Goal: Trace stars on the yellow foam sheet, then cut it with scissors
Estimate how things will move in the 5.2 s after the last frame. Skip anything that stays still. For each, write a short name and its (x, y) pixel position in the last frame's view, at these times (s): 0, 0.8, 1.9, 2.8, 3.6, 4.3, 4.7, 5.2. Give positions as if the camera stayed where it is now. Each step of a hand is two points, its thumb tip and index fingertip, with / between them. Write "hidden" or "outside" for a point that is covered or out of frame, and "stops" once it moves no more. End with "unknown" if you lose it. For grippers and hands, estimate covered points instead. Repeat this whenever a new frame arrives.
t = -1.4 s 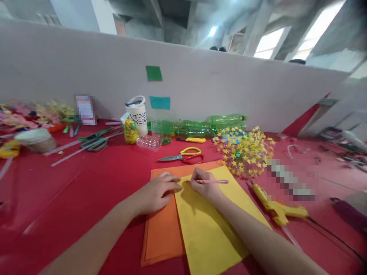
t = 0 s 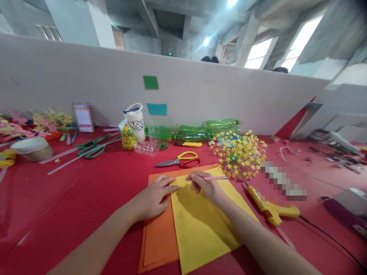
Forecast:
pink pencil: (209, 179) (203, 182) (204, 182) (204, 184) (202, 184) (204, 186) (202, 188) (203, 185)
right hand: (193, 176)/(188, 181) (188, 185)/(190, 187) stops

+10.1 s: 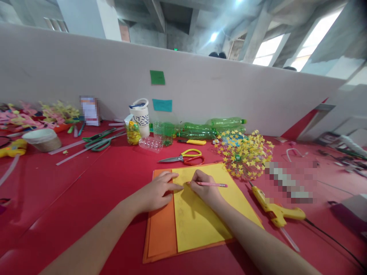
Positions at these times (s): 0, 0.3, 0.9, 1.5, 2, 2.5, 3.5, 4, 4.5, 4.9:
pink pencil: (208, 184) (209, 183) (208, 187) (212, 174) (211, 180) (208, 181) (207, 180) (207, 180) (210, 181) (209, 183)
yellow foam sheet: (209, 205) (209, 205) (209, 205) (207, 205) (208, 199) stops
right hand: (192, 183)/(195, 185) (193, 183)/(197, 184) (191, 186)/(194, 188) (199, 169)/(200, 174) (195, 179)/(196, 177) (191, 186)/(193, 186) (191, 185)/(193, 185) (191, 182)/(193, 183) (193, 185)/(196, 185) (193, 185)/(197, 185)

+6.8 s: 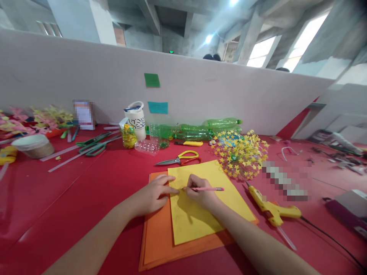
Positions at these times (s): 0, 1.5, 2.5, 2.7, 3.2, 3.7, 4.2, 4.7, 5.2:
left hand: (163, 197)/(181, 193) (175, 202)/(175, 181) (175, 202)/(178, 183) stops

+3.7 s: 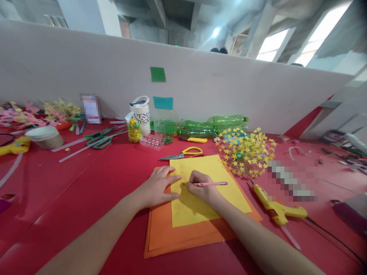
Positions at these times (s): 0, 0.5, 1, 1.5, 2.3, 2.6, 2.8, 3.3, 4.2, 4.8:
right hand: (189, 185)/(192, 186) (187, 185)/(189, 186) (191, 184)/(193, 185) (191, 185)/(193, 187) (189, 186)/(191, 187) (188, 187)/(191, 188) (193, 176)/(195, 181) (190, 187)/(191, 185) stops

